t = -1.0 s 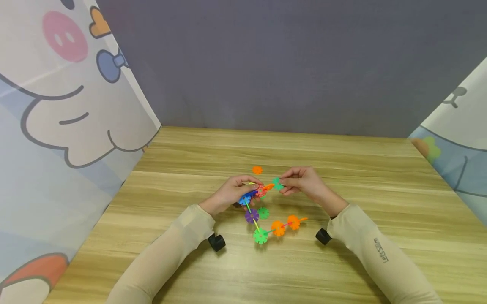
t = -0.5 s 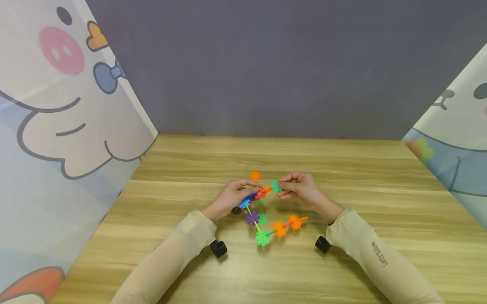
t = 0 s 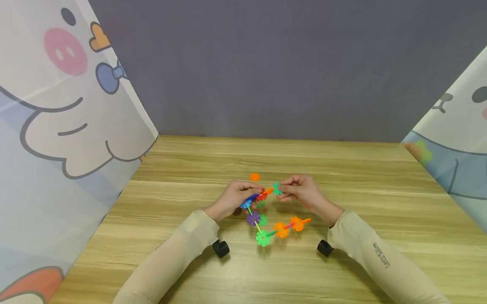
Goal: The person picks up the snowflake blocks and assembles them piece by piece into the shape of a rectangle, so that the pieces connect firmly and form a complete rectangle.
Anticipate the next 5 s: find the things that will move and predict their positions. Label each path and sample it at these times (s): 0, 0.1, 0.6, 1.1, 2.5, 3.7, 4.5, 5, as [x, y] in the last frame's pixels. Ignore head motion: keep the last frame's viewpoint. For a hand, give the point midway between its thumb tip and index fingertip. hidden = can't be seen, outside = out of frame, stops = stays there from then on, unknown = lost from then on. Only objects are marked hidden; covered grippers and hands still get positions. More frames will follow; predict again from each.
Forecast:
multicolored snowflake block frame: [261, 220] [261, 220] [259, 221] [260, 222] [260, 225] [243, 216] stops
teal snowflake block: [277, 189] [277, 191] [276, 192] [279, 191] [275, 191] [248, 182] stops
left hand: [263, 193] [263, 193] [262, 195] [265, 194] [265, 195] [238, 190] stops
right hand: [280, 190] [280, 192] [279, 193] [283, 191] [278, 189] [264, 178] [258, 176] [254, 179]

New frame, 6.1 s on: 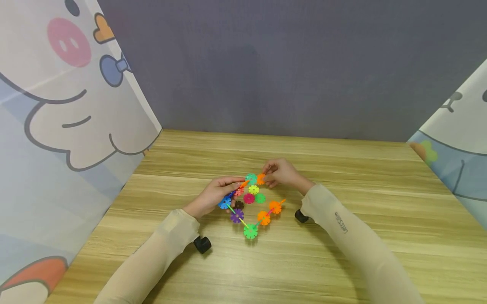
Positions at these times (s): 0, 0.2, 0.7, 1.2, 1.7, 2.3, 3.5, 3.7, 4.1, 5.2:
multicolored snowflake block frame: [244, 213] [244, 213] [247, 214] [250, 216] [250, 218] [251, 219] [249, 224] stops
teal snowflake block: [251, 179] [252, 179] [257, 180] [260, 181] [263, 186] [264, 187] [262, 191] [261, 191] [262, 193] [265, 195]
orange snowflake block: [261, 179] [263, 176] [268, 175] [270, 177] [272, 181] [273, 182] [269, 186] [268, 187] [268, 187] [272, 189]
left hand: [241, 184] [242, 184] [247, 185] [250, 186] [253, 190] [255, 189] [258, 189] [259, 190] [260, 191] [263, 192]
right hand: [262, 179] [267, 175] [272, 175] [274, 178] [274, 182] [276, 183] [271, 187] [271, 188] [271, 189] [275, 192]

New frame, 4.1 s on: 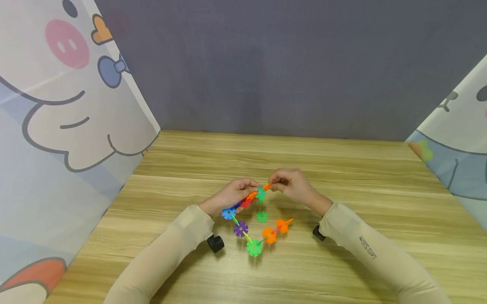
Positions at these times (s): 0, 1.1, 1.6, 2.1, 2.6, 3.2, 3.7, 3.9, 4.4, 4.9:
multicolored snowflake block frame: [247, 225] [248, 225] [249, 226] [243, 226] [235, 225] [229, 227] [229, 227] [230, 227] [232, 226] [236, 226]
teal snowflake block: [261, 193] [264, 194] [264, 196] [259, 195] [250, 193] [244, 194] [242, 194] [243, 194] [244, 192] [248, 192]
orange snowflake block: [266, 187] [271, 188] [270, 191] [266, 189] [257, 186] [251, 187] [249, 186] [249, 186] [250, 184] [255, 184]
light green snowflake block: [262, 216] [262, 216] [262, 216] [262, 216] [262, 216] [262, 216] [261, 215] [261, 213] [266, 211] [272, 195]
left hand: [258, 191] [261, 191] [262, 194] [257, 192] [249, 188] [244, 188] [244, 187] [244, 187] [246, 187] [250, 186]
right hand: [270, 189] [274, 191] [274, 193] [268, 193] [265, 190] [262, 212] [261, 218] [262, 218] [268, 214] [275, 197]

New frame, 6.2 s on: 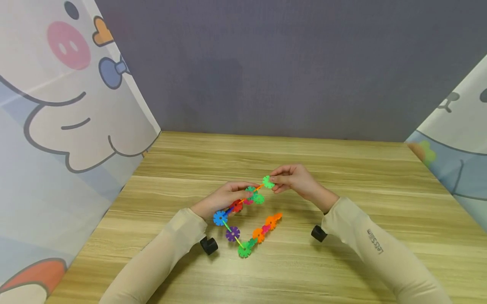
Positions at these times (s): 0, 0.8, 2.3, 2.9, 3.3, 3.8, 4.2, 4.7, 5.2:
teal snowflake block: [250, 191] [251, 191] [254, 196] [253, 197] [247, 197] [241, 196] [237, 196] stops
orange snowflake block: [259, 187] [259, 186] [261, 187] [260, 188] [255, 191] [249, 188] [243, 187] stops
light green snowflake block: [268, 182] [268, 180] [268, 183] [267, 184] [261, 185] [255, 182] [249, 181] stops
left hand: [255, 191] [257, 191] [261, 189] [260, 190] [254, 191] [248, 185] [242, 183] stops
right hand: [270, 181] [270, 180] [271, 182] [269, 184] [264, 185] [265, 182] [263, 189] [259, 199] [261, 203]

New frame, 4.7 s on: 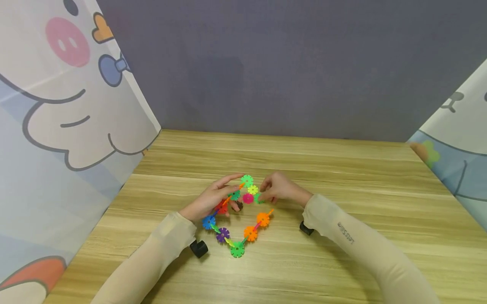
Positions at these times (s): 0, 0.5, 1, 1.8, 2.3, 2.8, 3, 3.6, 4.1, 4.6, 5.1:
multicolored snowflake block frame: [230, 229] [230, 230] [230, 230] [239, 229] [246, 227] [249, 227] [250, 227] [254, 230] [253, 231] [247, 229] [244, 230]
teal snowflake block: [235, 195] [236, 195] [235, 195] [241, 194] [246, 193] [249, 192] [249, 192] [251, 195] [250, 195] [241, 196] [236, 197]
orange snowflake block: [241, 187] [242, 188] hidden hidden hidden [251, 184] hidden hidden hidden hidden hidden
green snowflake block: [258, 198] [260, 198] [263, 196] [267, 184] [263, 181] [264, 179] [264, 179] [263, 181] [263, 181] [253, 181] [248, 182]
left hand: [240, 182] [241, 181] [242, 181] [247, 178] [250, 176] [251, 175] [252, 176] [254, 177] [254, 178] [244, 179] [237, 180]
right hand: [259, 199] [261, 202] [264, 201] [271, 186] [268, 185] [268, 185] [269, 185] [267, 187] [266, 186] [265, 185] [261, 185]

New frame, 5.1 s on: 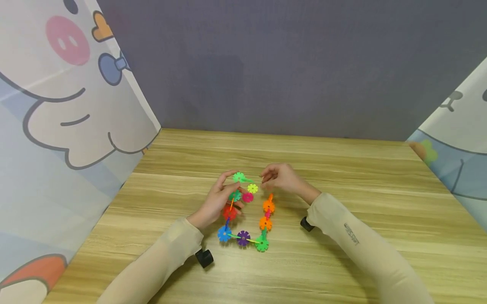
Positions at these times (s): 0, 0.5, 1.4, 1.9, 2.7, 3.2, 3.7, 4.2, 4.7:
multicolored snowflake block frame: [243, 229] [243, 231] [245, 233] [244, 235] [249, 235] [254, 234] stops
orange snowflake block: hidden [232, 190] [233, 192] [232, 195] [236, 195] [239, 195] stops
yellow snowflake block: [253, 188] [253, 188] [255, 187] [257, 185] [263, 182] [261, 186] [259, 185] stops
left hand: [237, 179] [233, 182] [235, 183] [238, 183] [241, 183] [244, 182] stops
right hand: [261, 184] [253, 189] [254, 192] [259, 186] [265, 183] [264, 187] [263, 188] stops

